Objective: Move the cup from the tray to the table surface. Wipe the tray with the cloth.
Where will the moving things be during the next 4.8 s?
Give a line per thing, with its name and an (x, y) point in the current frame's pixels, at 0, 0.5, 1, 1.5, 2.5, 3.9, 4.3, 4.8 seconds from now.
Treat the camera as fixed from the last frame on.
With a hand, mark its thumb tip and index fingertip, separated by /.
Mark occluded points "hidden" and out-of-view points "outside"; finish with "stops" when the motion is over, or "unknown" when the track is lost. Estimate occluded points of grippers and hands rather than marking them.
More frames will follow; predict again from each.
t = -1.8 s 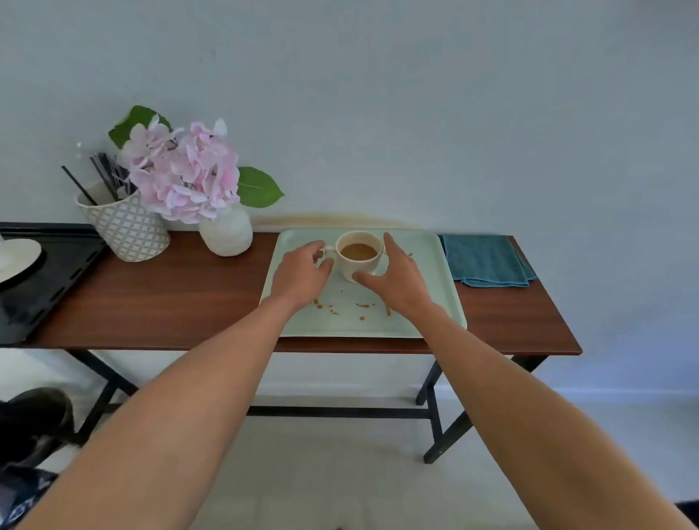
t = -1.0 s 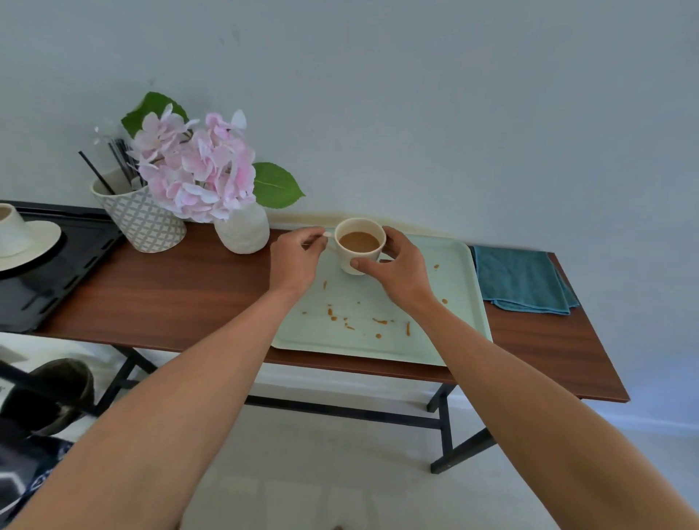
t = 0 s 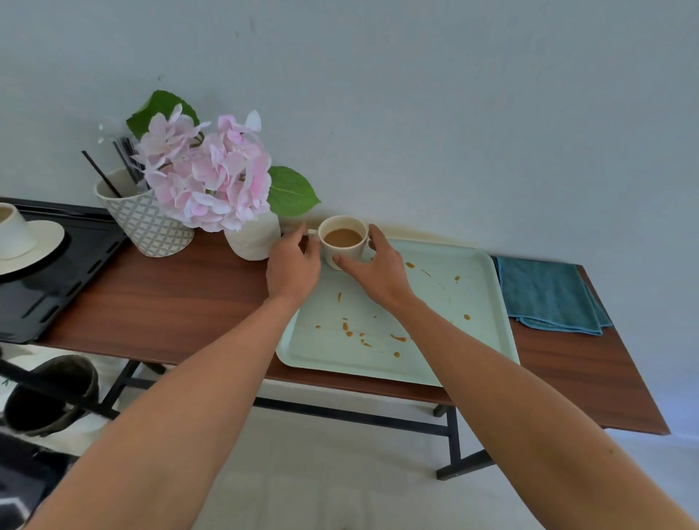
teal cloth: (548, 294) (548, 294) (548, 294) (545, 294) (501, 238) (433, 275) (419, 285) (416, 275)
left hand: (312, 237)/(309, 235) (404, 256)/(392, 223) (524, 282)/(513, 251) (520, 275)/(508, 266) (467, 201)/(460, 203) (298, 286)/(301, 262) stops
right hand: (337, 254)/(358, 234) (463, 254)/(479, 244) (575, 280)/(587, 269) (575, 276)/(572, 262) (543, 208)/(539, 209) (402, 271)/(437, 254) (399, 293)/(397, 264) (388, 277)/(397, 252)

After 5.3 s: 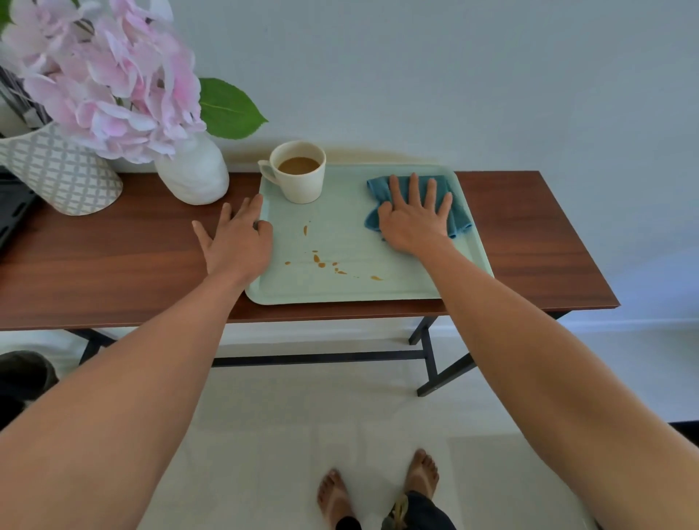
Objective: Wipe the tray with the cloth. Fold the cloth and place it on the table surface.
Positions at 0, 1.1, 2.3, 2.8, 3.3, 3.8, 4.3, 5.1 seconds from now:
teal cloth: (417, 200) (369, 230) (401, 221) (432, 235) (339, 276) (424, 198) (347, 251) (371, 221)
left hand: (257, 223)/(257, 195) (252, 220)/(257, 195) (259, 221)/(256, 195) (259, 221)/(260, 199) (258, 220)/(259, 198) (260, 220)/(260, 198) (258, 218)/(261, 197) (355, 160)/(345, 174)
right hand: (389, 203)/(398, 178) (350, 240)/(326, 220) (382, 231)/(363, 208) (415, 245)/(405, 215) (305, 303)/(317, 263) (394, 200)/(406, 176) (329, 263)/(312, 243) (387, 175)/(367, 197)

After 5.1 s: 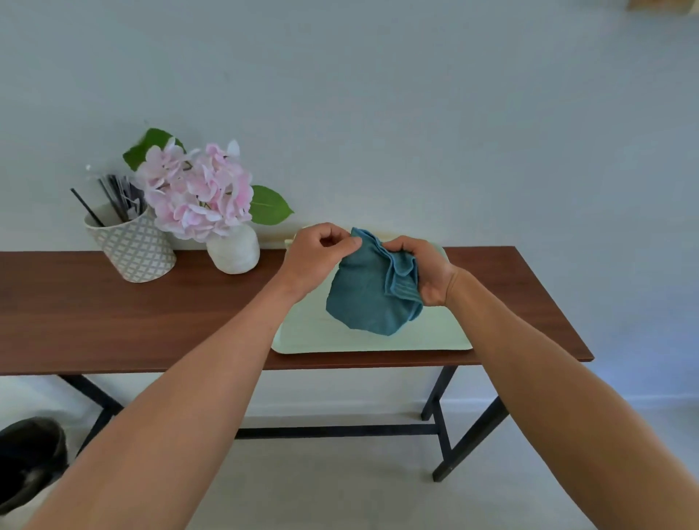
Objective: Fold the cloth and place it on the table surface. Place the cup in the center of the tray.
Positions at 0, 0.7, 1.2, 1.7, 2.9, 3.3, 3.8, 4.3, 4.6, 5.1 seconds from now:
cream cup of coffee: (316, 246) (316, 246) (316, 246) (316, 246) (316, 246) (316, 246) (316, 246) (317, 245) (331, 241) (366, 261)
teal cloth: (372, 285) (402, 248) (465, 253) (495, 270) stops
left hand: (358, 238)/(351, 248) (424, 179)/(413, 186) (471, 208)/(462, 216) (490, 269)/(477, 243) (433, 244)/(413, 217) (327, 245)/(306, 219) (292, 253)/(281, 234) (285, 244)/(292, 242) (297, 240)/(306, 238) (331, 260)/(340, 259)
right hand: (382, 249)/(368, 265) (416, 259)/(408, 247) (496, 247)/(487, 242) (525, 242)/(531, 260) (467, 246)/(467, 227) (368, 253)/(376, 226) (318, 261)/(343, 227) (308, 256)/(329, 230) (322, 253)/(342, 227) (358, 277)/(379, 246)

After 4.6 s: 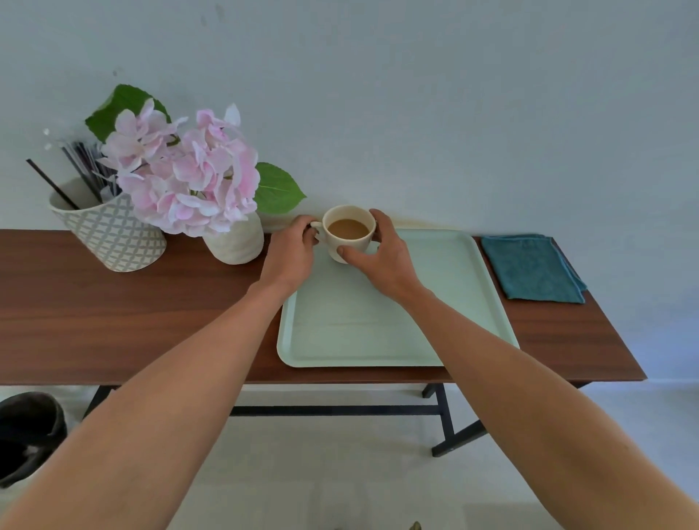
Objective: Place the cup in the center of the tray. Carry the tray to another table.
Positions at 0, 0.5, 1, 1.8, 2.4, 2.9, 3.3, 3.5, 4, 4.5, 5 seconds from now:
cream cup of coffee: (348, 232) (391, 258) (399, 268) (401, 273) (401, 273) (401, 273) (402, 274) (407, 271) (492, 279) outside outside
pale green tray: (392, 296) (392, 296) (392, 296) (392, 296) (392, 296) (391, 297) (391, 297) (396, 295) (462, 303) outside outside
left hand: (309, 229)/(319, 226) (350, 256)/(360, 255) (358, 267)/(366, 264) (360, 313)/(329, 279) (337, 326)/(305, 291) (309, 300)/(290, 282) (308, 296)/(288, 280) (308, 293)/(289, 274) (362, 278)/(339, 268) (605, 335)/(573, 306) outside
right hand: (339, 248)/(363, 215) (383, 279)/(407, 241) (391, 291)/(415, 253) (438, 318)/(464, 275) (452, 322)/(480, 290) (469, 302)/(488, 294) (468, 301)/(490, 286) (476, 299)/(501, 280) (568, 331)/(593, 321) outside outside

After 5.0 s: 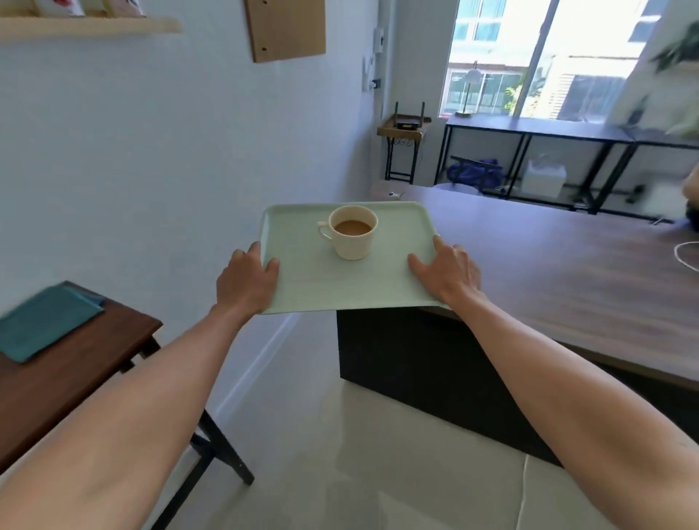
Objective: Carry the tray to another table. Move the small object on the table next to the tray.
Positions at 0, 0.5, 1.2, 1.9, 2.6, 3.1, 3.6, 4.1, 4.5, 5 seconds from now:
cream cup of coffee: (353, 232) (456, 231) (471, 224) (472, 220) (472, 220) (472, 220) (472, 220) (472, 220) (472, 220) hidden
pale green tray: (351, 257) (448, 253) (463, 241) stops
glass dish with a yellow item: (383, 218) (383, 218) (383, 218) (383, 218) (383, 218) (383, 218) (383, 218) (385, 218) (386, 207) (402, 192)
small bird figurine: (394, 196) (394, 196) (394, 196) (394, 196) (394, 196) (394, 196) (394, 196) (397, 198) (405, 195) (441, 194)
left hand: (271, 259)/(257, 255) (383, 242)/(371, 239) (415, 230)/(405, 220) (418, 232)/(409, 224) (418, 229)/(409, 223) (418, 212)/(411, 199) (400, 200)/(385, 184) (396, 223)/(376, 201) (395, 212)/(377, 192) (409, 197)/(393, 179)
right hand: (412, 254)/(436, 239) (506, 256)/(533, 246) (508, 248)/(534, 243) (506, 250)/(531, 248) (504, 247)/(529, 244) (492, 210)/(501, 199) (416, 187)/(420, 175) (397, 196)/(399, 191) (405, 191)/(407, 192) (440, 190)/(443, 191)

